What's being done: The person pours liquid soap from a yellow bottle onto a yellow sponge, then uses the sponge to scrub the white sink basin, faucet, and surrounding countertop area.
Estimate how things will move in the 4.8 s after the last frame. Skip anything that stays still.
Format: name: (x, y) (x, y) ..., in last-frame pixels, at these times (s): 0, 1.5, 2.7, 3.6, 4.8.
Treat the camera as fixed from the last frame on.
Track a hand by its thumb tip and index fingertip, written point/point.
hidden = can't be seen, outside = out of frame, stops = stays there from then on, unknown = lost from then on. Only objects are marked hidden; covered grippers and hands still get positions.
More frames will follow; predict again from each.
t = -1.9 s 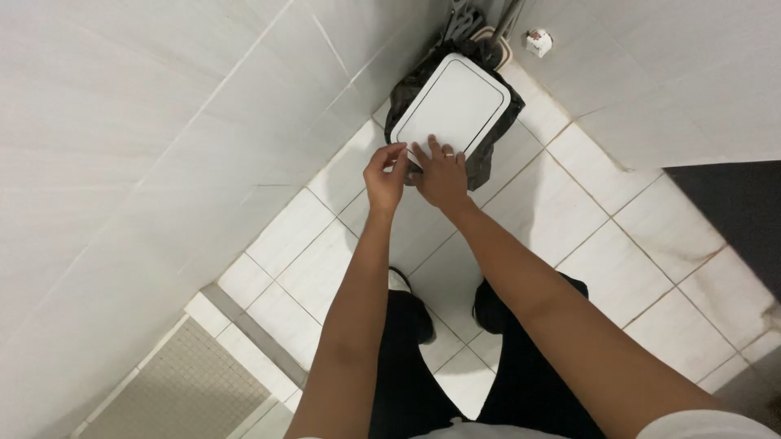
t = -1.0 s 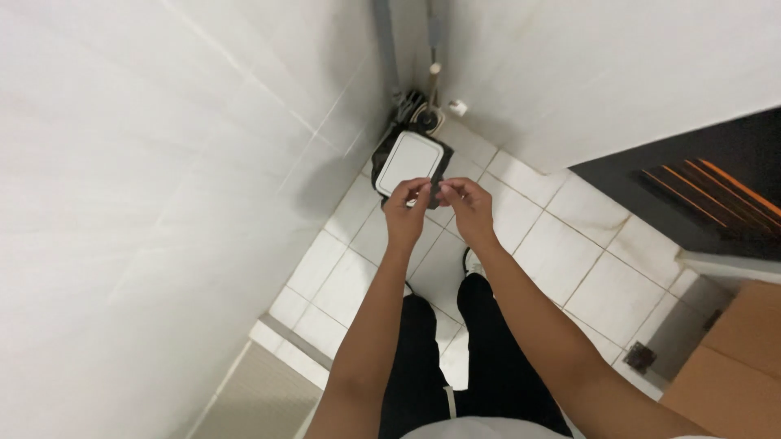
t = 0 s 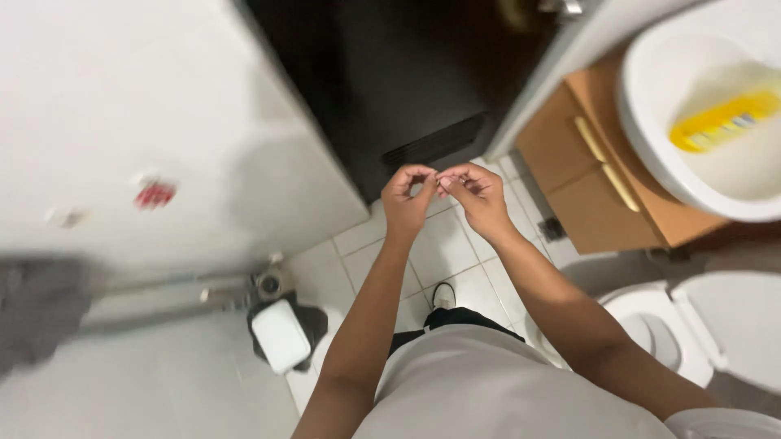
small round white soap bar: hidden hidden outside outside (750, 39)
left hand: (435, 174)/(432, 169) (773, 184)/(772, 178) outside (767, 62)/(780, 57) (725, 64)/(743, 53)
right hand: (441, 183)/(439, 175) outside outside outside outside

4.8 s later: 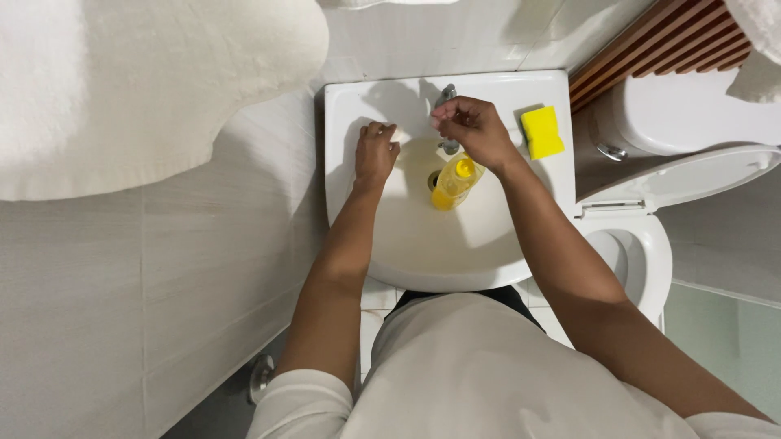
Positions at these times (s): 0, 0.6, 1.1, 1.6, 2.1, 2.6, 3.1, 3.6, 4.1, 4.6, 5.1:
small round white soap bar: (386, 129) (449, 124) (553, 137) (655, 175) (754, 171) (716, 131) (665, 110) (676, 119) stops
left hand: (396, 144)/(394, 126) (444, 128)/(446, 122) (539, 135)/(538, 122) (631, 171)/(636, 160) (725, 174)/(732, 158) (701, 140)/(706, 130) (666, 127)/(672, 119) (634, 126)/(636, 113) (527, 192)/(529, 184) (455, 182)/(444, 168) (457, 167)/(456, 155)
right hand: (438, 127)/(435, 118) (457, 132)/(458, 118) (549, 140)/(559, 130) (648, 176)/(660, 167) (750, 180)/(765, 165) (717, 138)/(725, 128) (672, 122)/(672, 111) (656, 122)/(653, 117) (533, 168)/(532, 163) (464, 172)/(464, 157) (461, 159)/(464, 146)

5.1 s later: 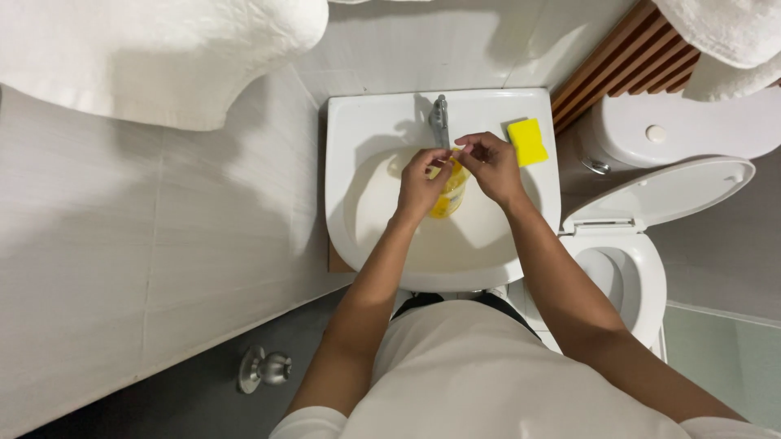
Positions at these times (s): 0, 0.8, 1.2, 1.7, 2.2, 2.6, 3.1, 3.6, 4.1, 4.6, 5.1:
yellow liquid soap bottle: (450, 185) (451, 187) (450, 197) (453, 190) (452, 215) (437, 212) (447, 211) (451, 212) (450, 213) (435, 198) (434, 197)
yellow sponge: (527, 141) (527, 141) (527, 141) (527, 141) (527, 141) (524, 138) (519, 145) (494, 161) (467, 157) (471, 181) (469, 181)
left hand: (453, 164)/(451, 153) (462, 191)/(454, 167) (461, 213)/(442, 179) (471, 206)/(453, 177) (472, 229)/(452, 198) (459, 223)/(431, 204) (469, 221)/(444, 194) (467, 206)/(445, 187) (453, 195)/(435, 185) (453, 202)/(431, 172) (459, 208)/(433, 179)
right hand: (457, 157)/(459, 145) (471, 156)/(468, 159) (473, 167)/(469, 171) (487, 156)/(482, 161) (503, 164)/(495, 166) (511, 163)/(520, 150) (525, 160)/(540, 138) (481, 169)/(489, 151) (471, 149)/(461, 144) (470, 169)/(465, 168) (458, 177)/(459, 173)

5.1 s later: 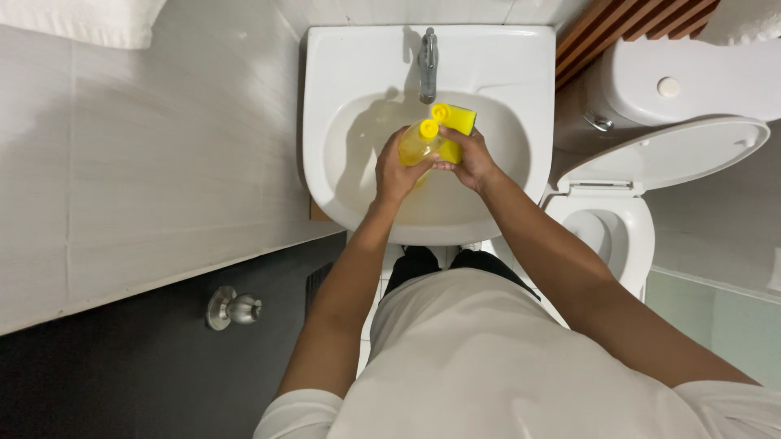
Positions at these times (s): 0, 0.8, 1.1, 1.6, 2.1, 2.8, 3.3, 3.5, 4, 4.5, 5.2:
yellow liquid soap bottle: (419, 148) (425, 147) (408, 133) (387, 121) (379, 104) (368, 112) (377, 114) (384, 119) (386, 117) (386, 115) (395, 112)
yellow sponge: (455, 132) (468, 143) (474, 153) (472, 162) (477, 161) (476, 173) (487, 175) (495, 178) (503, 170) (502, 169) (503, 153)
left hand: (438, 160)/(414, 127) (434, 162)/(423, 133) (432, 148)/(425, 122) (416, 131)/(419, 116) (416, 115)/(430, 113) (406, 123)/(433, 120) (422, 126)/(452, 128) (427, 126)/(457, 129) (431, 128)/(459, 131) (416, 121)/(448, 123) (420, 118)/(430, 101)
right hand: (439, 125)/(443, 122) (483, 132)/(466, 127) (493, 140)/(464, 138) (499, 148)/(463, 146) (501, 151)/(465, 143) (504, 163)/(469, 158) (516, 171)/(483, 159) (524, 171)/(491, 160) (535, 165)/(499, 155) (529, 166)/(492, 153) (532, 151)/(489, 142)

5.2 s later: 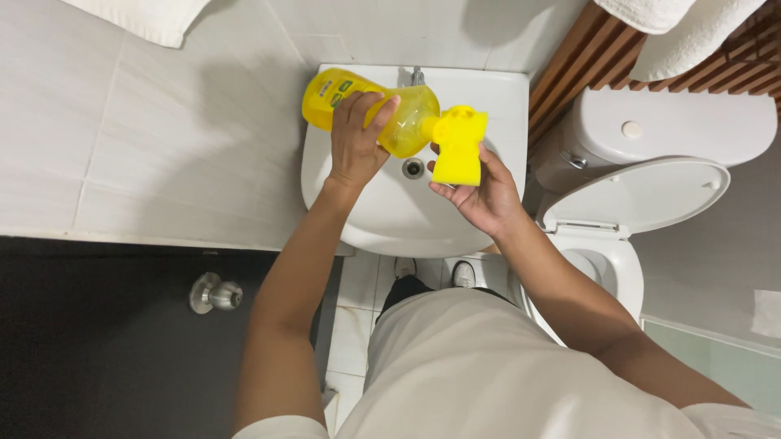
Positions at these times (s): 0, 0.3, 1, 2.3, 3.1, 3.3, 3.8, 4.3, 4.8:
yellow liquid soap bottle: (371, 111) (374, 124) (364, 93) (367, 91) (391, 129) (391, 130) (406, 134) (458, 133) (590, 146)
yellow sponge: (460, 149) (448, 144) (434, 148) (447, 140) (444, 139) (440, 138) (459, 156) (528, 176) (631, 208)
left hand: (395, 122)/(397, 99) (395, 129)/(392, 105) (386, 107)/(395, 98) (385, 96)/(387, 77) (394, 128)/(363, 88) (392, 130)/(364, 89) (409, 135)/(389, 94) (486, 146)/(472, 98) (646, 161)/(648, 110)
right hand: (481, 143)/(448, 139) (470, 139)/(441, 136) (454, 143)/(426, 134) (462, 135)/(434, 128) (459, 138)/(436, 130) (446, 134)/(433, 129) (456, 151)/(460, 143) (532, 170)/(532, 158) (643, 204)/(639, 190)

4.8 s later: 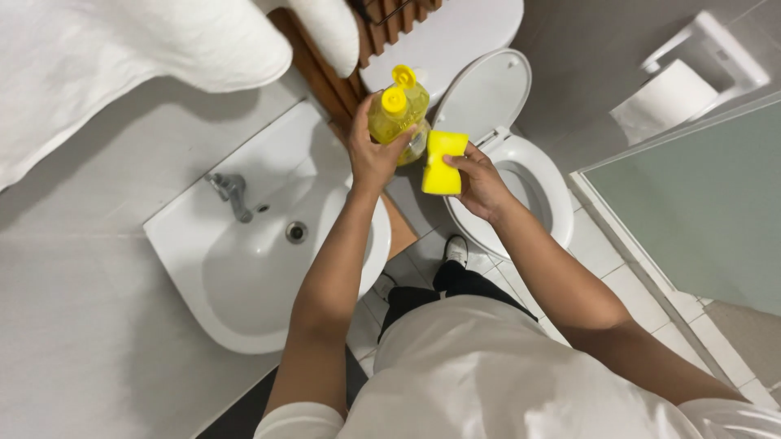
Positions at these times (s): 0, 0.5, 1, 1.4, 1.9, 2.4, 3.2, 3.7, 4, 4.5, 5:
yellow liquid soap bottle: (398, 118) (437, 52) (443, 23) (452, 17) (455, 5) (460, 37) stops
yellow sponge: (444, 162) (502, 134) (498, 118) (477, 93) (476, 73) (462, 77) (254, 261) (205, 242) (197, 238) (188, 246) (201, 240)
left hand: (414, 128)/(378, 93) (457, 45)/(424, 16) (462, 7)/outside outside outside (440, 50)/(437, 44) (240, 291)/(233, 283) (194, 281)/(192, 274) (191, 274)/(185, 270) (178, 287)/(171, 284) (193, 304)/(192, 297)
right hand: (446, 156)/(440, 142) (503, 129)/(497, 114) (499, 112)/(491, 98) (479, 89)/(475, 73) (478, 66)/(475, 53) (469, 67)/(460, 52) (254, 259)/(247, 252) (206, 239)/(205, 236) (195, 235)/(195, 230) (183, 246)/(184, 238) (198, 238)/(189, 231)

